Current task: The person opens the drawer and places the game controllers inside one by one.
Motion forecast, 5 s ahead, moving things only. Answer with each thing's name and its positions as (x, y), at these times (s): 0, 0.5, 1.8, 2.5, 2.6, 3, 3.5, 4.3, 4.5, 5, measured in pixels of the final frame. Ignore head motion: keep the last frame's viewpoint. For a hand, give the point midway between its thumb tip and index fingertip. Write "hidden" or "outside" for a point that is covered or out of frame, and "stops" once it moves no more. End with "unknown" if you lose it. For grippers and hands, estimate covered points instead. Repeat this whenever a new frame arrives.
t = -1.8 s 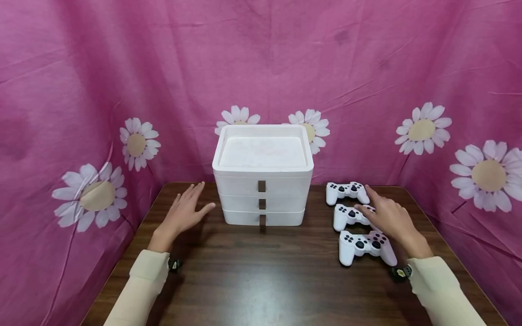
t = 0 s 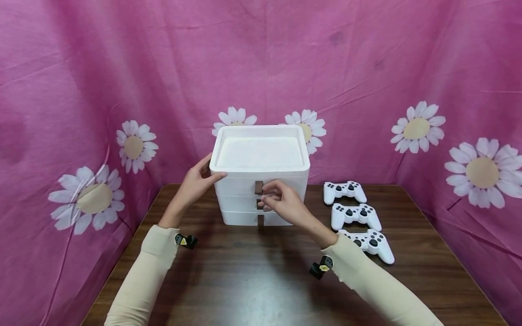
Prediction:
white plastic drawer with brown tab: (259, 186) (259, 186) (260, 193) (260, 202) (260, 203) (259, 209) (258, 213) stops
right hand: (267, 195) (262, 190) (260, 205) (262, 222) (262, 224) (259, 237) (258, 244) (281, 228) (299, 208) (337, 167)

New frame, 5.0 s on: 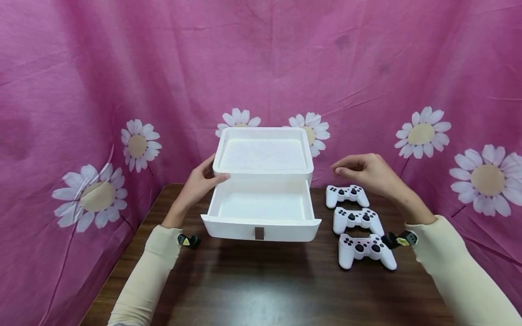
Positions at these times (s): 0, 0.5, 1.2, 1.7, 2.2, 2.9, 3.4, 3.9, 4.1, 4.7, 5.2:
white game controller: (347, 194) (347, 194) (347, 194) (347, 194) (344, 194) (345, 196) (345, 196) (344, 190) (345, 187) (343, 183) (348, 180)
right hand: (341, 170) (354, 159) (352, 174) (350, 186) (349, 194) (352, 196) (352, 195) (351, 191) (350, 188) (347, 183) (352, 180)

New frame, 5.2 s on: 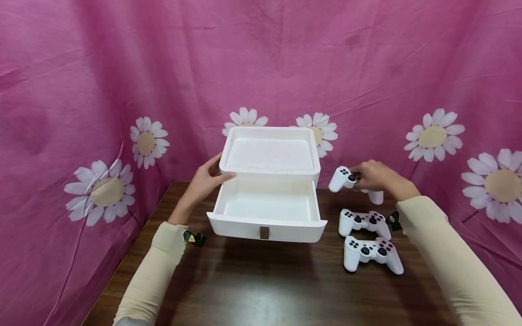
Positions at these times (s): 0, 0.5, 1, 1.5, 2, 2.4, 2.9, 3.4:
white game controller: (356, 181) (360, 177) (361, 176) (359, 173) (354, 169) (347, 167) (326, 168) (300, 175)
right hand: (359, 182) (364, 177) (364, 176) (360, 173) (354, 171) (353, 173) (336, 169) (307, 178)

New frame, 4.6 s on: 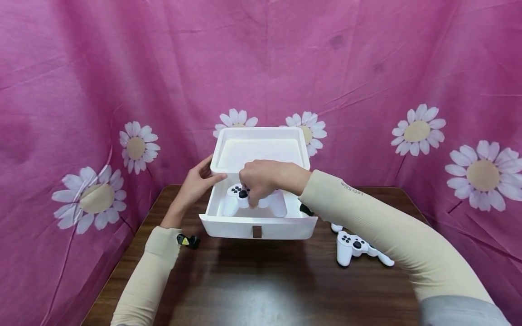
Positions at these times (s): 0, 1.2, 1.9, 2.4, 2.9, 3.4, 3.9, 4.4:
right hand: (257, 201) (254, 202) (272, 185) (276, 219) (269, 233) (262, 246) (255, 247) (255, 243)

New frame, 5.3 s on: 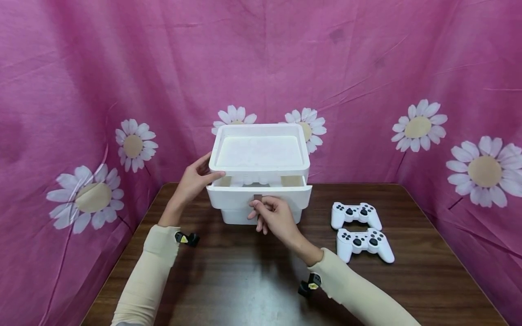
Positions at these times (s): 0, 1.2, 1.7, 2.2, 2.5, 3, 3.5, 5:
white plastic drawer with brown tab: hidden (259, 203) (259, 203) (259, 203) (259, 203) (259, 203) (259, 205) (259, 223)
right hand: (255, 206) (259, 193) (266, 213) (263, 211) (261, 210) (262, 205) (261, 208) (260, 243)

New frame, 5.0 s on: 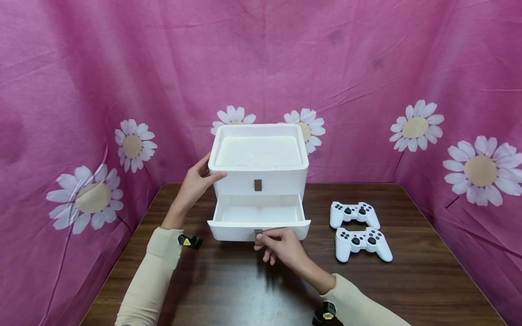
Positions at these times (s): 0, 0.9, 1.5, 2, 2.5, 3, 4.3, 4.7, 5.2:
right hand: (260, 243) (259, 252) (259, 255) (266, 254) (292, 236) (324, 207) (357, 203) (358, 211) (357, 215)

